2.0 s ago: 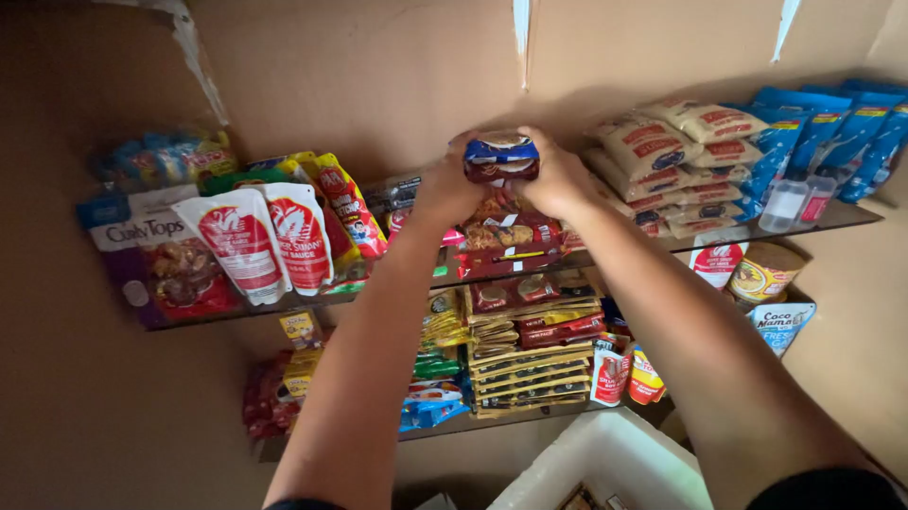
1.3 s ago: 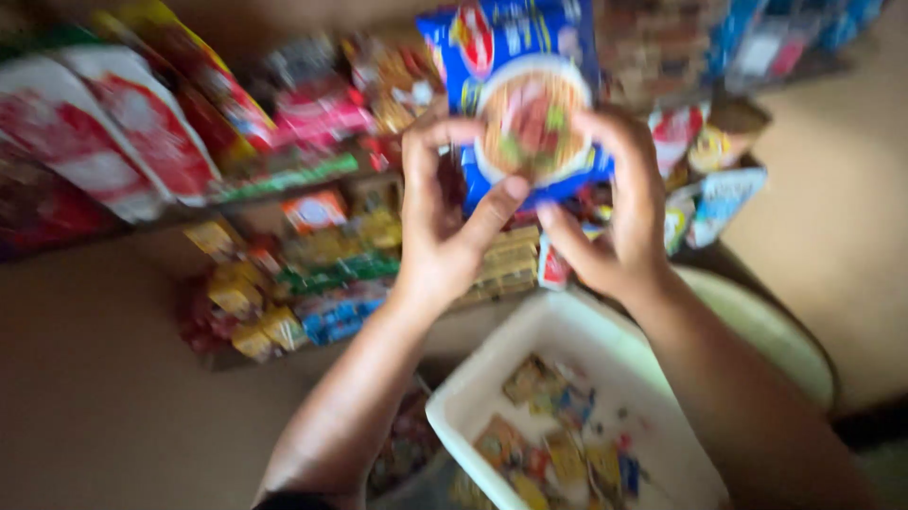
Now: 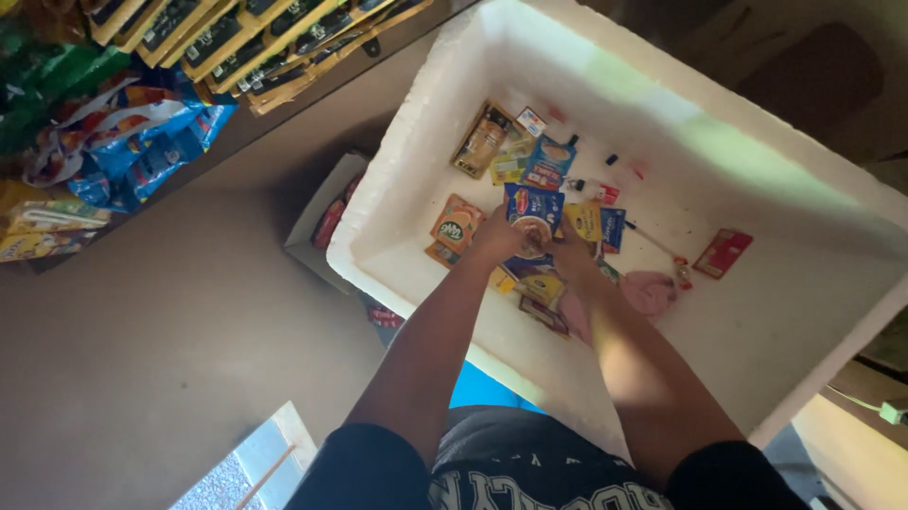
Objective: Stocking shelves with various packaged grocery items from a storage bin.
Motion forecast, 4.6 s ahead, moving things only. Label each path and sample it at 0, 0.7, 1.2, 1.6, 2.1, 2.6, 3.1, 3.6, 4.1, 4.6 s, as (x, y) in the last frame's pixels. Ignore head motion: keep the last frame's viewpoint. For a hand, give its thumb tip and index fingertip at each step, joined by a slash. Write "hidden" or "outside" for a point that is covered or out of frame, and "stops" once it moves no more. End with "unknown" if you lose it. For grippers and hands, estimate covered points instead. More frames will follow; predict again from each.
blue instant noodle packs: (533, 220) (488, 280) stops
bunch of red Xtra Big noodle packs: hidden hidden hidden hidden hidden hidden hidden (403, 153) (559, 217) (517, 199)
left hand: (525, 230)/(508, 206) (512, 145)/(518, 137) unknown
right hand: (540, 243)/(554, 213) (521, 154)/(513, 145) unknown

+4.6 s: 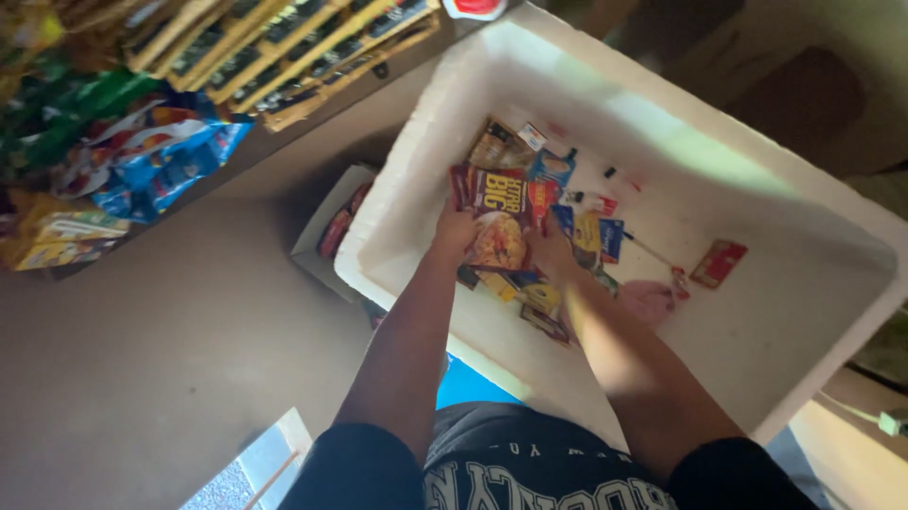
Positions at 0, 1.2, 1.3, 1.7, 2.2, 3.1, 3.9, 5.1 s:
bunch of red Xtra Big noodle packs: (502, 217) (305, 388) (305, 388) (305, 388) hidden hidden hidden hidden
single red Xtra Big noodle pack: hidden hidden hidden hidden (382, 206) (488, 202) (417, 226) (417, 226)
right hand: (526, 230)/(541, 208) outside outside outside (483, 201)/(493, 104) (498, 218)/(505, 205) unknown

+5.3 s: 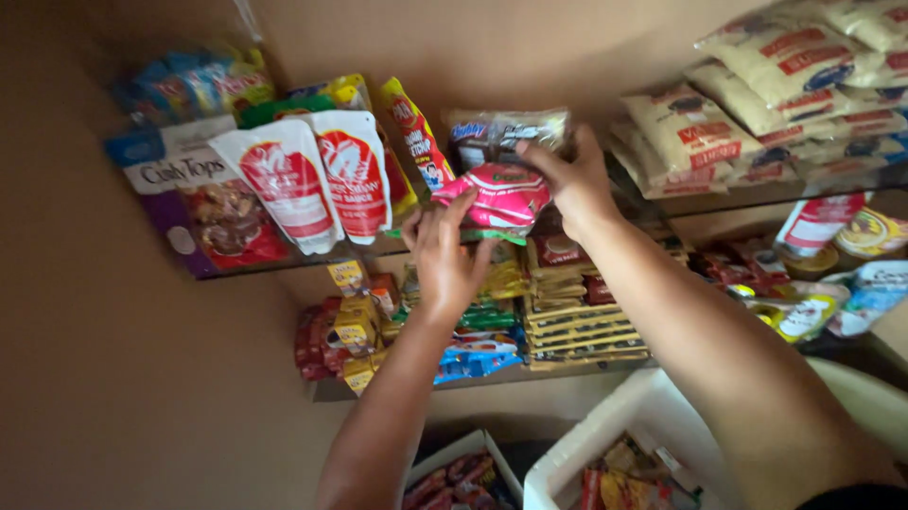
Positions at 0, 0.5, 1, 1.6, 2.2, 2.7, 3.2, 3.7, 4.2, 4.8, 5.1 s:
bunch of pink, clear and green candy bags: (499, 184) (559, 194) (619, 262) (743, 506) outside outside (676, 497) stops
stack of tan sugar packets: (681, 139) (681, 139) (681, 139) (681, 139) (681, 139) (681, 139) (681, 139) (681, 139) (705, 112) (662, 117) (636, 141)
left hand: (495, 237)/(467, 192) (540, 252)/(524, 219) (590, 296)/(597, 296) outside outside outside/(621, 501) (691, 437)/(702, 430) (684, 184)/(658, 123) (699, 108)/(632, 81) (651, 111)/(616, 80) (623, 137)/(588, 100)
right hand: (525, 146)/(543, 129) (606, 150)/(632, 125) (705, 220)/(734, 195) (829, 507)/(825, 470) outside outside (678, 437)/(673, 431) (711, 192)/(743, 157) (756, 124)/(741, 139) (742, 130)/(731, 126) (704, 109)/(670, 127)

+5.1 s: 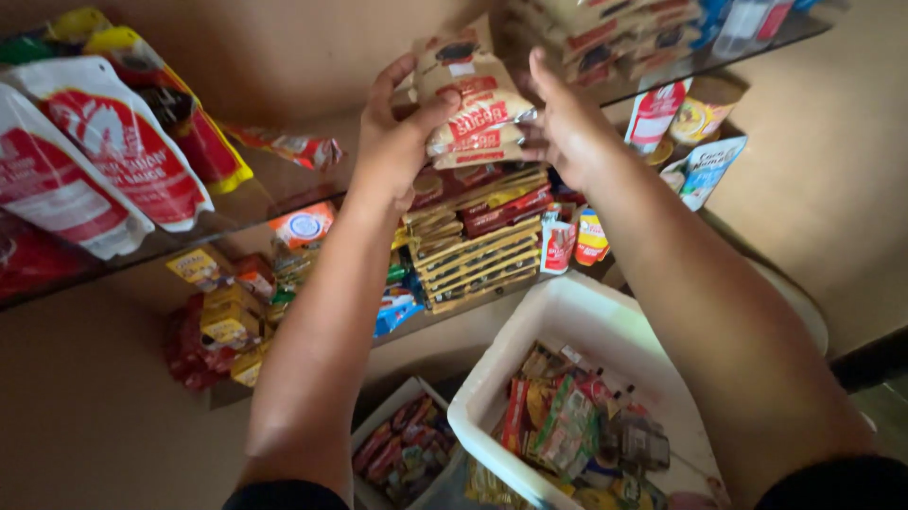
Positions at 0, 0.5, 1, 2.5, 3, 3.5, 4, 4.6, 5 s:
stack of tan sugar packets: (471, 99) (570, 262) (653, 479) outside stops
stack of tan sugar packets: hidden hidden hidden hidden hidden outside outside outside (626, 151)
left hand: (452, 98)/(416, 59) (551, 277)/(512, 214) outside/(631, 441) (618, 504)/(619, 489) (668, 253)/(682, 225) (630, 11)/outside outside (595, 60)/outside (606, 247)/(639, 180)
right hand: (535, 56)/(518, 77) (630, 242)/(620, 235) (665, 502)/(670, 467) outside (629, 290)/(629, 270) (638, 39)/outside (652, 1)/outside outside (677, 130)/(682, 67)

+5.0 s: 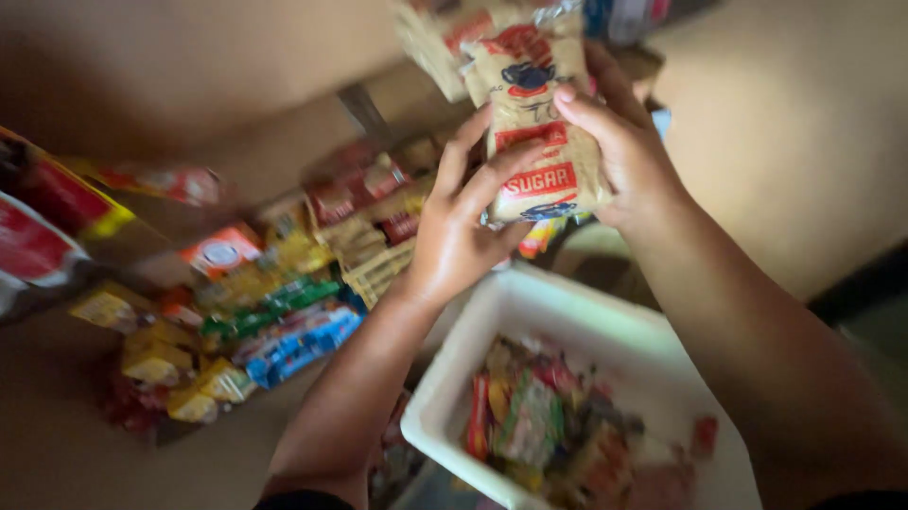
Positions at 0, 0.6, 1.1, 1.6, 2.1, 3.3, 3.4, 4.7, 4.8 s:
stack of tan sugar packets: (536, 125) (653, 389) (631, 468) (627, 473) (622, 441) hidden hidden (629, 411) (629, 411)
stack of tan sugar packets: (443, 42) (443, 42) (443, 42) (443, 42) (443, 42) (443, 42) outside (426, 113) (498, 161)
left hand: (529, 216)/(536, 147) (635, 394)/(630, 379) (634, 479)/(623, 476) (610, 467)/(598, 442) (614, 473)/(615, 446) (501, 29)/outside (503, 54)/outside (456, 213)/(447, 128) (493, 263)/(507, 186)
right hand: (565, 97)/(563, 39) (670, 394)/(686, 354) (642, 471)/(647, 460) (635, 471)/(645, 459) (630, 471)/(657, 460) (517, 58)/(521, 18) (500, 49)/(506, 8) (487, 122)/(457, 111) (542, 187)/(523, 145)

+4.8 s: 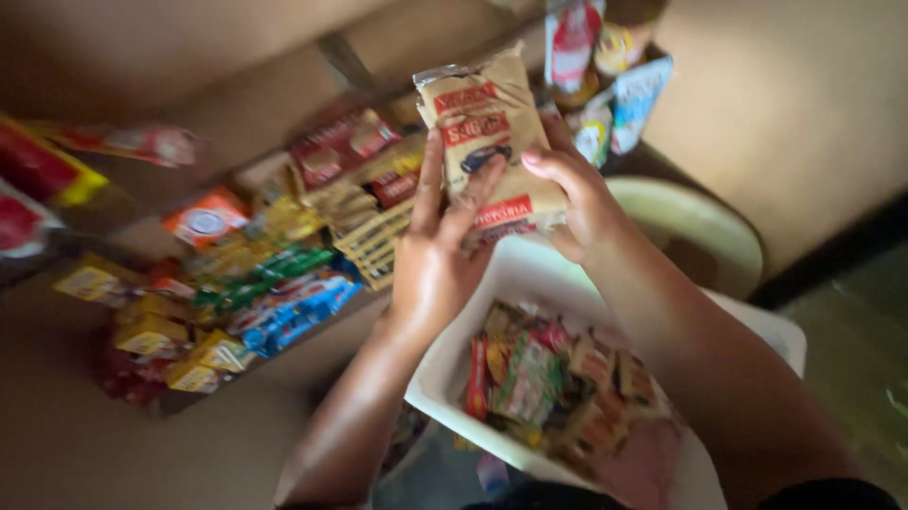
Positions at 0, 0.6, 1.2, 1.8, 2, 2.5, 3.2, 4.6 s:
stack of tan sugar packets: (487, 146) (634, 350) (637, 378) (627, 364) stops
stack of tan sugar packets: hidden hidden hidden hidden hidden hidden outside (686, 216)
left hand: (482, 238)/(495, 160) (583, 337)/(611, 345) (590, 374)/(576, 369) (590, 383)/(584, 368) (608, 383)/(601, 365) (647, 184)/(660, 168) outside (670, 282)/(654, 231)
right hand: (531, 158)/(510, 108) (643, 380)/(618, 352) (636, 392)/(646, 387) (644, 400)/(660, 387) (636, 385)/(636, 376) (648, 189)/(643, 176) outside (747, 258)/(730, 200)

